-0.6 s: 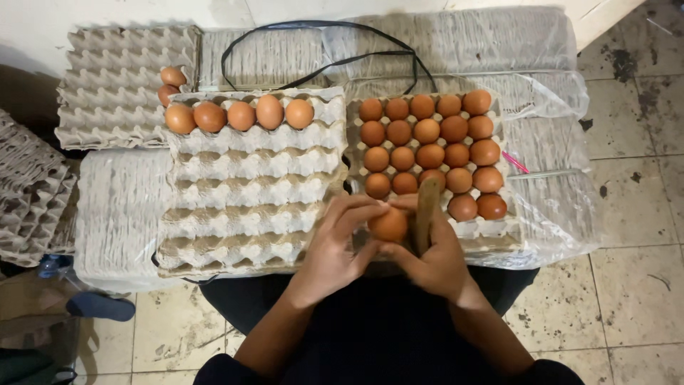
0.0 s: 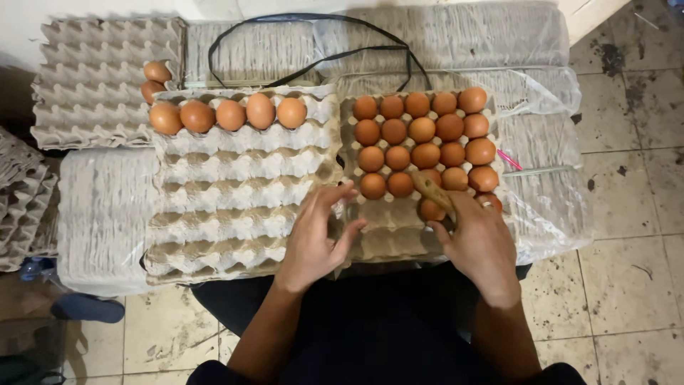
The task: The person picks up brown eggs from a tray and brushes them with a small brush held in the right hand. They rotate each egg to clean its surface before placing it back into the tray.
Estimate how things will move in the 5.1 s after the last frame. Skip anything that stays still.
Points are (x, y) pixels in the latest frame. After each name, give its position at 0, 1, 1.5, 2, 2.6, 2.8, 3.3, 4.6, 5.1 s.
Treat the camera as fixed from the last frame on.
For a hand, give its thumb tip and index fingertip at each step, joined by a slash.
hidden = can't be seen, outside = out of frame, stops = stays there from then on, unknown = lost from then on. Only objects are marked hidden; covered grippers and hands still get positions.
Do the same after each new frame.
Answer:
wooden-handled brush: (438, 198) (379, 256) (380, 260) (382, 263) (447, 249) (439, 248) (432, 248) (421, 268) (442, 280)
light brown egg: (291, 111) (291, 111) (297, 115) (343, 169) (364, 217) (358, 211) (347, 210) (339, 214) (350, 224)
left hand: (365, 222)/(352, 182) (317, 205)/(323, 181) (296, 136)/(307, 94) (349, 190)/(343, 155) (365, 227)/(375, 189) (357, 226)/(359, 181) (343, 222)/(349, 186) (325, 218)/(340, 183) (337, 236)/(359, 203)
right hand: (432, 225)/(445, 208) (381, 245)/(374, 231) (380, 243)/(377, 233) (391, 245)/(377, 237) (401, 231)/(412, 212) (389, 231)/(401, 213) (385, 226)/(389, 205) (369, 242)/(379, 220) (390, 261)/(388, 240)

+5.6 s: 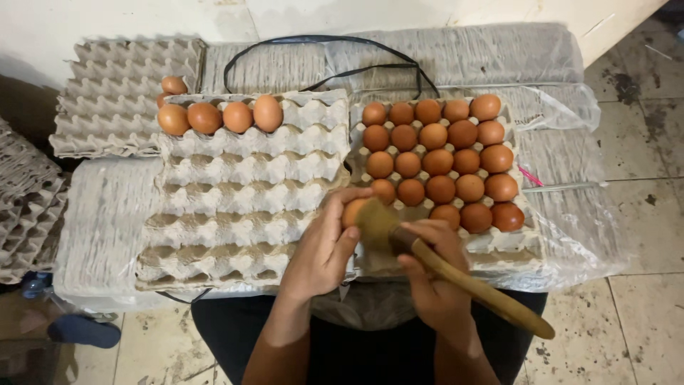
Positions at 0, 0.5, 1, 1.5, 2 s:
wooden-handled brush: (454, 275) (461, 262) (441, 286) (442, 277) (454, 274)
left hand: (355, 226)/(366, 192) (359, 234)/(364, 200) (339, 226)/(358, 197) (350, 222)/(356, 187) (344, 232)/(363, 200)
right hand: (402, 253)/(404, 230) (417, 246)/(413, 227) (394, 263)/(403, 242) (400, 247)/(410, 228) (405, 248)/(406, 230)

